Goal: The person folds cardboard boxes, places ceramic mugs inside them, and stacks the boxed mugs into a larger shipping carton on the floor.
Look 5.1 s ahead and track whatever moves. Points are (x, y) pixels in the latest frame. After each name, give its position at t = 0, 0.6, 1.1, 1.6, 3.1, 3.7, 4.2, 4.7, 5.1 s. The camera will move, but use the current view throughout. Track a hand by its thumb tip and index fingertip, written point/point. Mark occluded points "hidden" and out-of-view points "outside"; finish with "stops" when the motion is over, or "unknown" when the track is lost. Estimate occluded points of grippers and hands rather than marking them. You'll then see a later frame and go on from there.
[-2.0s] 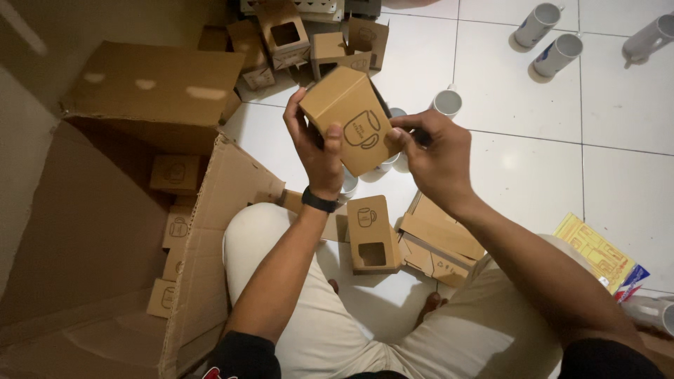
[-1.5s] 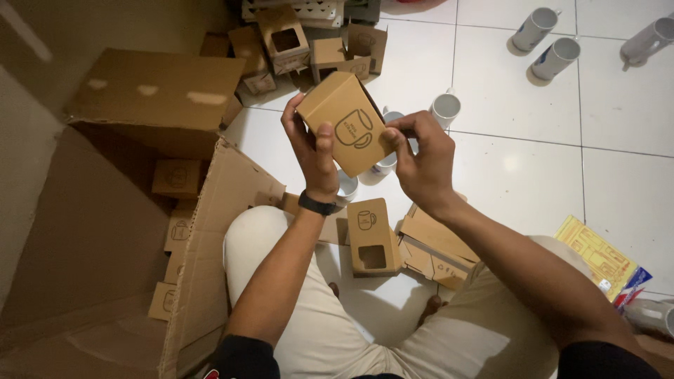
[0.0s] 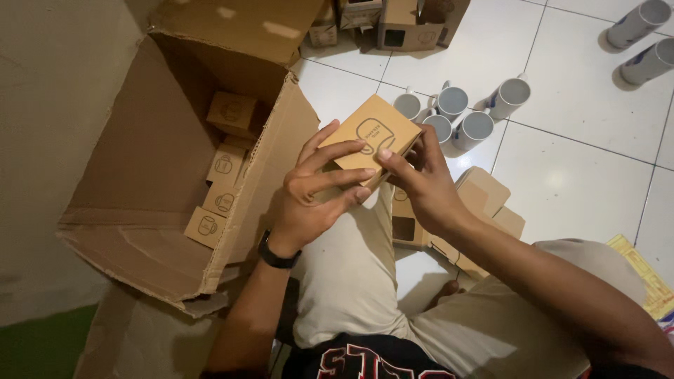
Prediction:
small cardboard box with mug print: (371, 140) (366, 140) (357, 150) (359, 179) (162, 100) (270, 128) (263, 153) (250, 162) (276, 145)
left hand: (370, 197)/(372, 182) (370, 195)/(375, 185) (366, 192)/(358, 182) (353, 204)/(359, 141) (180, 150)/(151, 63) (268, 158)/(275, 116) (263, 151)/(266, 152) (239, 163)/(236, 150) (264, 167)/(284, 132)
right hand: (378, 158)/(396, 138) (381, 157)/(390, 135) (382, 153)/(390, 141) (377, 156)/(367, 137) (396, 162)/(410, 129) (404, 189)/(407, 168) (414, 193)/(406, 168) (411, 193)/(403, 172) (417, 201)/(405, 186)

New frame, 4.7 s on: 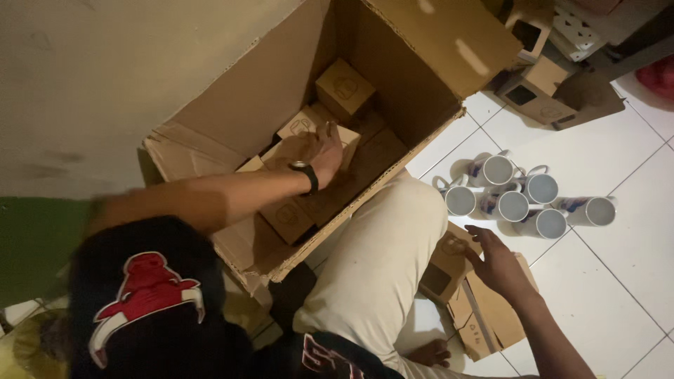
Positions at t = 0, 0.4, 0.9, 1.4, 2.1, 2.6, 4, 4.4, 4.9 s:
small cardboard box with mug print: (337, 145) (375, 147) (384, 130) (394, 126) stops
small cardboard box with mug print and window: (443, 267) (443, 267) (443, 267) (447, 262) (646, 243) (592, 227) (601, 230) (605, 280) (583, 222)
left hand: (328, 142)/(328, 126) (350, 160)/(389, 139) (365, 138)/(373, 138) (411, 102)/(404, 108) (624, 200)/(614, 166) (550, 173)/(558, 158) (555, 187)/(574, 187) (594, 230)/(618, 227) (551, 182)/(572, 181)
right hand: (467, 256)/(469, 232) (461, 261)/(456, 241) (463, 240)/(465, 217) (474, 239)/(464, 230) outside (581, 255)/(607, 244) (585, 297)/(595, 279) (668, 276)/outside outside

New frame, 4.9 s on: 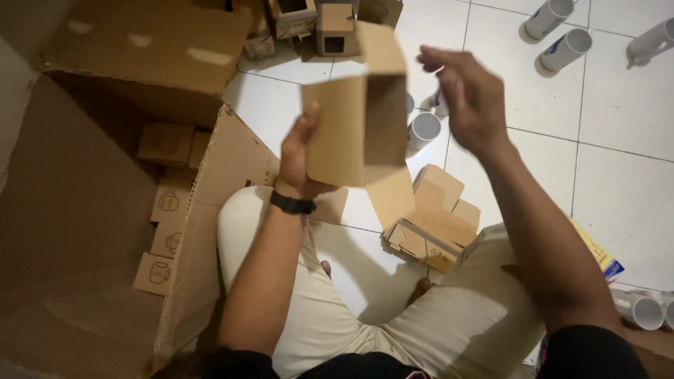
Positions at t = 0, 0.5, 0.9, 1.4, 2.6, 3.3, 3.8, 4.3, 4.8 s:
small cardboard box with mug print and window: (355, 128) (332, 119) (339, 121) (332, 99) (334, 95) (354, 106) (376, 120) (359, 114) (305, 200)
white ceramic mug with blue print: (422, 131) (422, 129) (434, 147) (457, 91) (354, 93) (371, 106) (388, 123) hidden hidden
left hand: (314, 115)/(340, 99) (283, 90)/(315, 79) (290, 103)/(316, 93) (284, 90)/(312, 81) (292, 99)/(329, 88) (312, 109)/(357, 101) (308, 115)/(373, 107) (320, 108)/(357, 108) (282, 192)/(283, 151)
right hand: (440, 89)/(422, 68) (416, 111)/(422, 114) (428, 127)/(431, 134) (485, 61)/(486, 56) (424, 111)/(429, 122) (382, 159)/(370, 119) (441, 185)/(442, 54) (389, 126)/(388, 107) (325, 201)/(318, 196)

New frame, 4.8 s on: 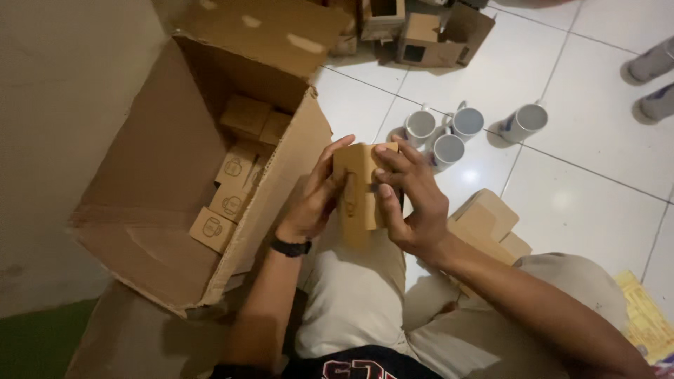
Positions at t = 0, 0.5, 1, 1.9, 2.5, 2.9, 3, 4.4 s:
small cardboard box with mug print and window: (368, 186) (365, 184) (355, 184) (355, 189) (354, 191) (348, 190) stops
left hand: (350, 174)/(355, 140) (350, 170)/(345, 138) (321, 159)/(338, 139) (345, 177)/(316, 139) (342, 181)/(315, 144) (353, 194)/(317, 145) (353, 194)/(316, 145) (360, 200)/(317, 138)
right hand: (385, 191)/(379, 186) (376, 203)/(365, 185) (351, 214)/(339, 185) (386, 185)/(391, 138) (375, 196)/(390, 146) (376, 192)/(375, 145) (374, 191)/(372, 147) (375, 208)/(380, 202)

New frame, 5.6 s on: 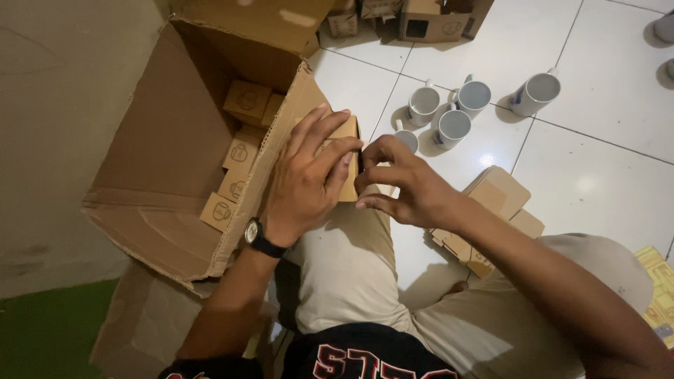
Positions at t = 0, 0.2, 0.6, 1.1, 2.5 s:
small cardboard box with mug print and window: (332, 158) (331, 155) (326, 156) (329, 156) (193, 125)
left hand: (345, 160)/(360, 149) (348, 158)/(357, 147) (346, 163)/(351, 121) (358, 166)/(360, 125) (204, 137)/(183, 78)
right hand: (358, 213)/(361, 199) (354, 208)/(361, 192) (352, 198)/(352, 183) (351, 205)/(362, 199) (355, 208)/(354, 177)

